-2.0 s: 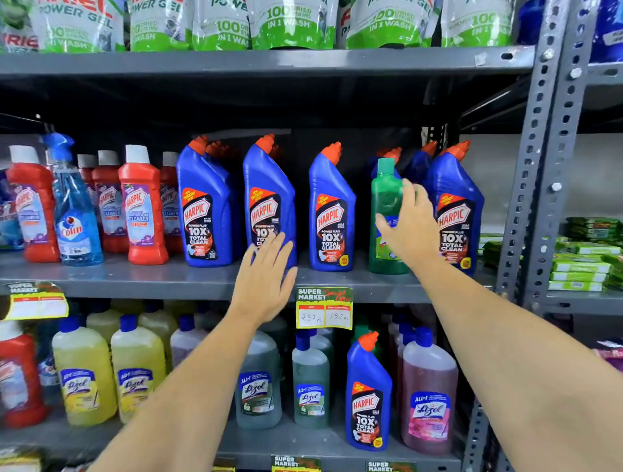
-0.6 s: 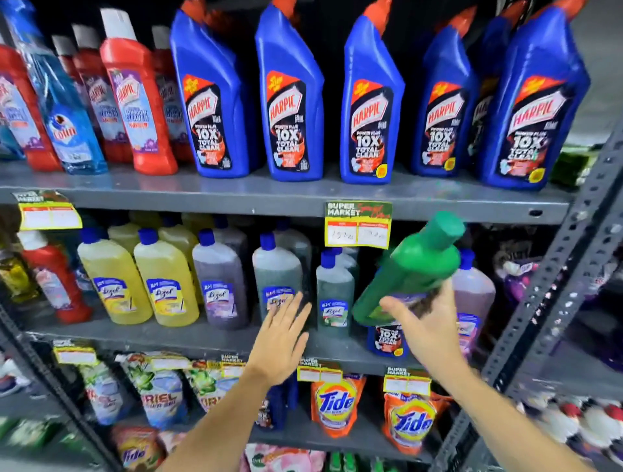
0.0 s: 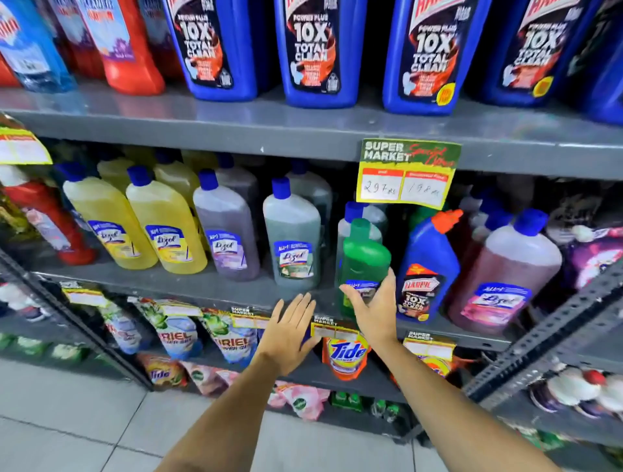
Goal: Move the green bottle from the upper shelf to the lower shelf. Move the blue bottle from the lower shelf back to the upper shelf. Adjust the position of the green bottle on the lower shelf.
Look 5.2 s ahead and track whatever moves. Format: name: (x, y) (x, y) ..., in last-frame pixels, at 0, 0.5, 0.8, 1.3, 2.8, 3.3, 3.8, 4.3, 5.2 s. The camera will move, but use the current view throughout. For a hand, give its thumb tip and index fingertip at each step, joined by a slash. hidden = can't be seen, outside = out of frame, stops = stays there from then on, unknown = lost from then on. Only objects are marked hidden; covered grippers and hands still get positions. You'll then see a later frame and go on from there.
green Lizol bottle: (362, 270) (362, 274) (362, 274) (362, 274) (362, 274) (362, 274) (362, 274) (362, 274) (377, 267)
blue Harpic bottle with orange cap: (426, 268) (426, 268) (427, 267) (430, 292) outside outside outside outside outside
left hand: (317, 335)/(307, 311) (318, 332)/(306, 311) (319, 334)/(306, 311) (322, 337)/(305, 313) (348, 147)/(339, 124) (348, 146)/(336, 126) (349, 146)/(337, 126) (336, 205)/(322, 160) (308, 329)/(297, 315)
right hand: (342, 287)/(373, 267) (418, 306)/(455, 297) (390, 284)/(450, 274) (393, 309)/(446, 297) (489, 92)/outside (484, 90)/(605, 30) (485, 88)/(603, 32) (440, 233)/(456, 211) (346, 298)/(395, 279)

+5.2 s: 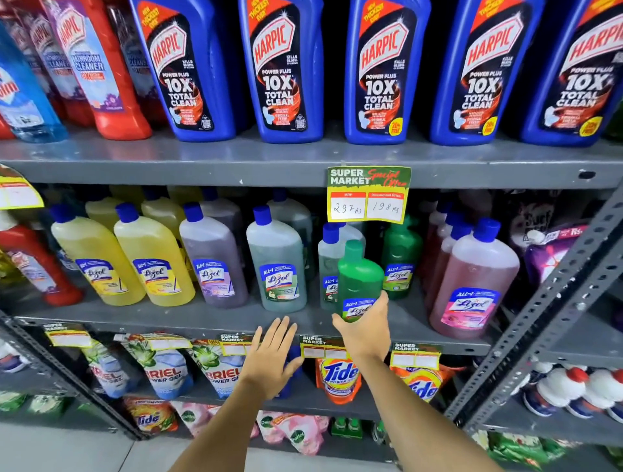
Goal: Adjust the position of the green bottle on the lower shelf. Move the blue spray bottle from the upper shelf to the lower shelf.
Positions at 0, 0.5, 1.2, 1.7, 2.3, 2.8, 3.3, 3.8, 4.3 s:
green Lizol bottle: (358, 282) (402, 282) (401, 277) (359, 243) hidden hidden hidden hidden hidden
blue Colin spray bottle: (16, 86) (16, 86) (16, 86) (16, 86) (16, 86) (16, 86) outside outside (37, 242)
left hand: (298, 349)/(287, 337) (300, 351)/(289, 334) (301, 350)/(289, 338) (231, 284)/(231, 249) outside outside outside outside (20, 313)/(44, 297)
right hand: (332, 315)/(376, 293) (370, 314)/(420, 294) (369, 313)/(421, 293) (337, 230)/(372, 195) (44, 140)/(60, 89) outside outside/(14, 54) outside (22, 283)/(14, 251)

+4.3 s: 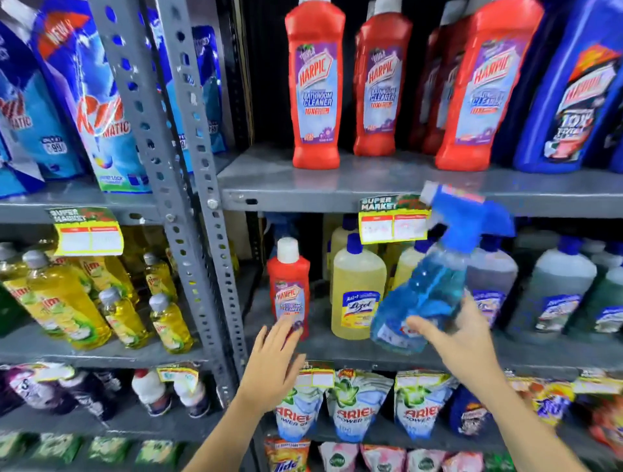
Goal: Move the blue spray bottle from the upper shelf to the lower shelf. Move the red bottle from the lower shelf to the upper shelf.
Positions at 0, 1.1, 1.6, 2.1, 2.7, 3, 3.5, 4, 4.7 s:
blue Colin spray bottle: (433, 277) (383, 305) stops
red Harpic bottle with white cap: (289, 289) (289, 289) (289, 289) (290, 291) (351, 190) (440, 45) (405, 83) (396, 81) (390, 82)
left hand: (305, 353)/(301, 334) (299, 388)/(293, 355) (299, 387)/(292, 354) (299, 391)/(291, 357) (320, 336)/(319, 305) (321, 218)/(311, 179) (335, 221)/(311, 187) (335, 215)/(312, 186) (334, 212)/(313, 187)
right hand: (409, 322)/(427, 289) (375, 338)/(390, 309) (337, 331)/(346, 316) (282, 305)/(298, 280) (325, 234)/(352, 194) (403, 82)/(446, 39) (387, 152)/(401, 113) (370, 158)/(393, 127) (376, 156)/(384, 130)

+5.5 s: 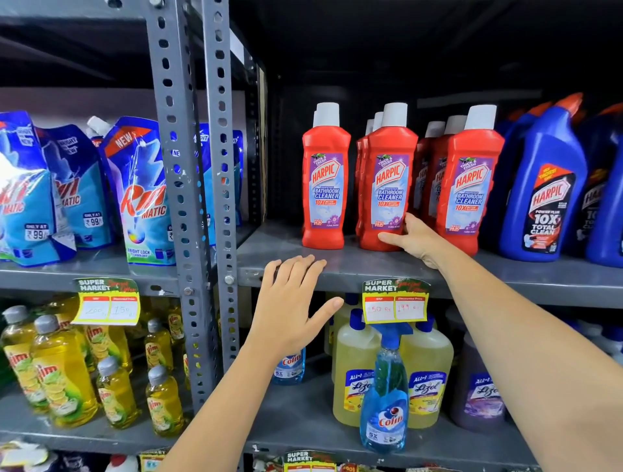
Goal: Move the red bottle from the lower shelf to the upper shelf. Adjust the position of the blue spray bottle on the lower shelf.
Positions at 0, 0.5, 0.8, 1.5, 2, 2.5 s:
blue Colin spray bottle: (386, 389) (386, 389) (386, 389) (361, 383) (299, 365) (287, 360)
left hand: (337, 292)/(321, 266) (315, 349)/(305, 305) outside/(291, 435) outside/(281, 448) outside/(281, 442) outside/(280, 447)
right hand: (376, 236)/(384, 217) (409, 218)/(425, 199) (416, 365)/(420, 354) (356, 428)/(372, 387) (294, 406)/(314, 370) (284, 400)/(301, 364)

